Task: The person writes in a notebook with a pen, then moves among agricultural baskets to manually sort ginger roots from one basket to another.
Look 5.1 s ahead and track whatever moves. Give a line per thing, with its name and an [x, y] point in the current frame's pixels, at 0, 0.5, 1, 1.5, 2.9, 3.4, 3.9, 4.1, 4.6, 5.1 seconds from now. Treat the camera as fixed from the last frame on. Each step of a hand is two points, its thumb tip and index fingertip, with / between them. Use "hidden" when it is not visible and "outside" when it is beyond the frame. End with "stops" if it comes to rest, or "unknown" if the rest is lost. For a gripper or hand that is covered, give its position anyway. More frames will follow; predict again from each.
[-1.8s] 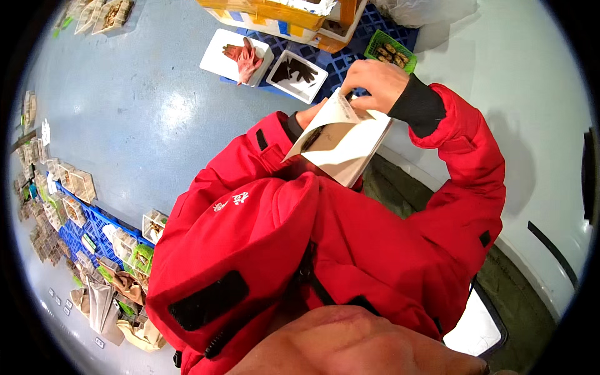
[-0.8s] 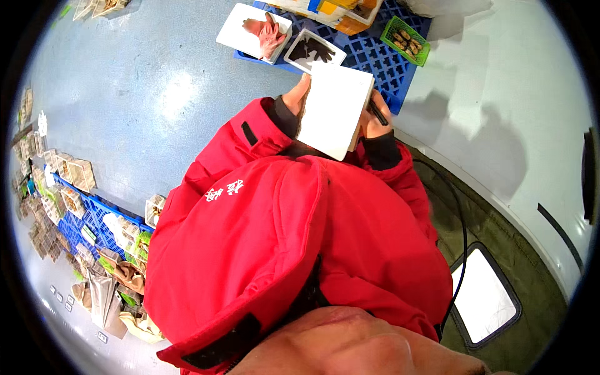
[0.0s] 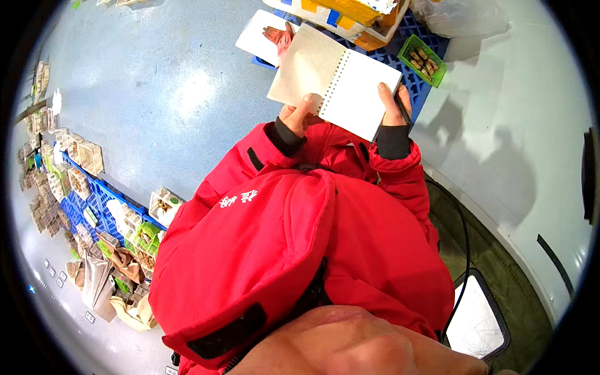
white spiral notebook: [334, 82] [360, 94] [361, 93] [343, 83] [321, 119] [323, 118] [320, 120] [319, 120] [320, 110] [315, 113]
black pen: [402, 109] [395, 110] [396, 110] [401, 112] [354, 158] [375, 150] [367, 131] [380, 128] [336, 163] [396, 160]
left hand: [310, 101]/[321, 92] [342, 128]/[350, 121] [338, 124]/[334, 92] [305, 98]/[306, 102] [324, 146]/[332, 147] [321, 146]/[330, 138] [323, 146]/[331, 138] [322, 145]/[332, 135] [314, 143]/[327, 131] [321, 140]/[330, 129]
right hand: [385, 85]/[383, 80] [382, 90]/[379, 84] [383, 90]/[382, 84] [387, 88]/[385, 84] [332, 143]/[333, 144] [351, 125]/[352, 115] [357, 108]/[357, 95] [369, 109]/[366, 99] [316, 146]/[311, 138] [371, 133]/[361, 125]

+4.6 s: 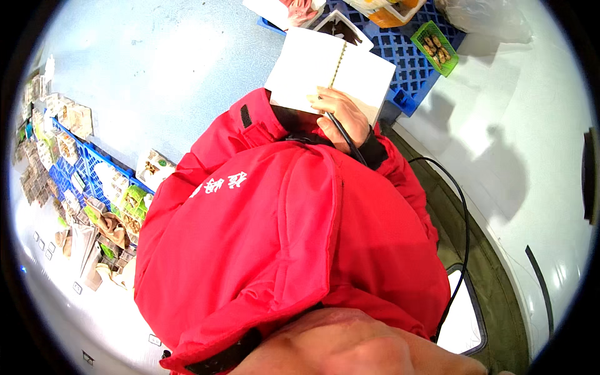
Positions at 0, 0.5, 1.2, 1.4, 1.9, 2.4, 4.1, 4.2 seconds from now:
black pen: [344, 135] [408, 143] [364, 128] [363, 127] [363, 125] stops
left hand: [322, 110]/[336, 98] [328, 107]/[339, 96] [324, 121]/[329, 118] [320, 121]/[326, 117] [320, 125]/[333, 113] [326, 119]/[334, 115] [325, 114]/[334, 113] [325, 112]/[334, 112]
right hand: [324, 114]/[320, 104] [386, 109]/[376, 98] [342, 110]/[344, 110] stops

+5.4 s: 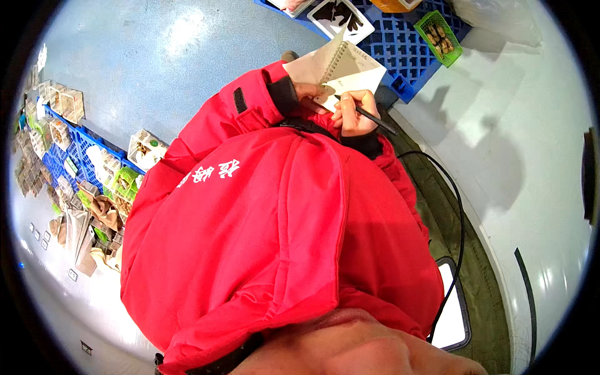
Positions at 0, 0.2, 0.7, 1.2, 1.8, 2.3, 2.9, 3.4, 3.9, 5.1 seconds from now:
black pen: [366, 114] [364, 115] [367, 117] [367, 118] [368, 118] [369, 119] [368, 119] [369, 120] [369, 121] [413, 114]
right hand: [345, 96]/[347, 99] [344, 97]/[346, 100] [347, 99]/[349, 101] [346, 100]/[349, 101] [348, 101]/[350, 102] [349, 101]/[352, 102] [347, 101]/[350, 103] [349, 100]/[352, 103] [348, 103]/[351, 106] [405, 85]/[398, 79]

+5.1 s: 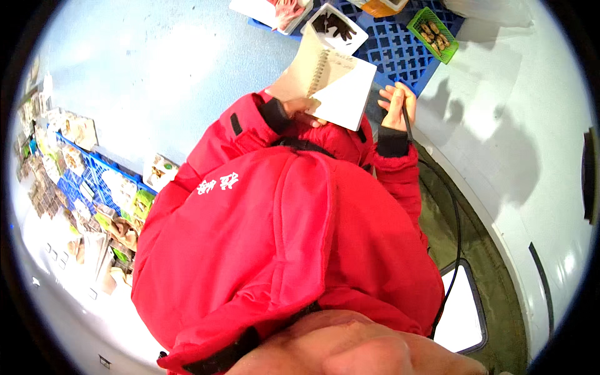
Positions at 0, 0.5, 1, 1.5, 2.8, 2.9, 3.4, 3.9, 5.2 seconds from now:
white spiral notebook: [324, 79] [345, 48] [332, 40] hidden hidden hidden hidden hidden hidden
black pen: [406, 119] [371, 68] hidden hidden hidden hidden hidden hidden hidden
pink work glove: [290, 11] [290, 11] [290, 11] [283, 17] [98, 17] [90, 54] [63, 82] [46, 80] hidden
pink work glove: hidden outside outside outside outside outside [61, 73] [46, 78] hidden
left hand: [316, 103]/[324, 103] [323, 86]/[333, 63] [304, 101]/[305, 96] [272, 36]/[273, 39] [90, 38]/[90, 32] [86, 60]/[86, 55] [65, 79]/[66, 78] [48, 80]/[52, 75] unknown
right hand: [394, 91]/[389, 87] [361, 52]/[354, 53] [344, 52]/[344, 50] [312, 17]/[313, 12] outside outside [62, 76]/[65, 76] [48, 78]/[48, 79] unknown

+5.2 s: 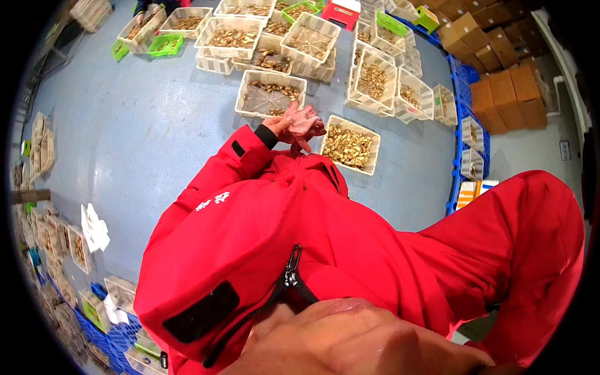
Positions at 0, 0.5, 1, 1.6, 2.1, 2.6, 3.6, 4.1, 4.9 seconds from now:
pink work glove: [302, 127] [295, 97] [330, 86] [340, 28] [340, 4] outside outside outside [324, 6]
pink work glove: [307, 120] [295, 86] [327, 73] [346, 19] [341, 16] [359, 8] hidden hidden hidden
left hand: [282, 127]/[288, 129] [293, 97]/[297, 103] [325, 71]/[326, 74] [344, 29]/[345, 33] [351, 8]/[350, 9] [372, 4]/[371, 4] outside outside [328, 6]/[327, 7]
right hand: [491, 158]/[502, 116] [302, 81]/[304, 78] [338, 79]/[338, 78] [354, 10]/[356, 7] [336, 20]/[333, 18] [353, 7]/[346, 8] outside outside [326, 0]/[327, 3]

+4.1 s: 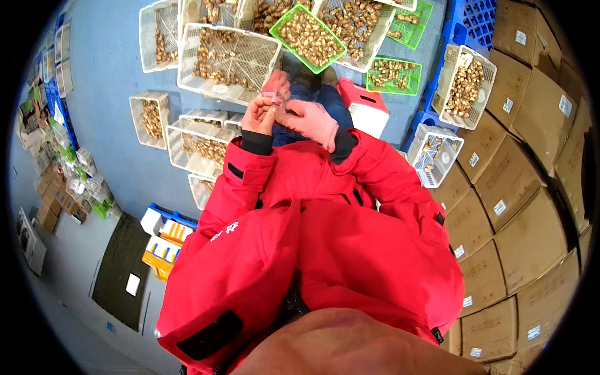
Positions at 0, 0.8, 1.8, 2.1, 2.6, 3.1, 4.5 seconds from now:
pink work glove: [276, 90] [257, 103] [268, 110] [264, 123] [269, 129] hidden hidden
left hand: [274, 106]/[269, 100] [264, 110]/[262, 109] [274, 114]/[272, 107] [259, 116]/[259, 116] [262, 124]/[261, 112] [258, 106]/[249, 101] [278, 103]/[270, 90]
right hand: [281, 119]/[288, 119] [264, 108]/[268, 109] [267, 115]/[268, 106] [282, 129]/[278, 126] [289, 133]/[285, 133] [283, 143]/[281, 140] [391, 82]/[390, 79]

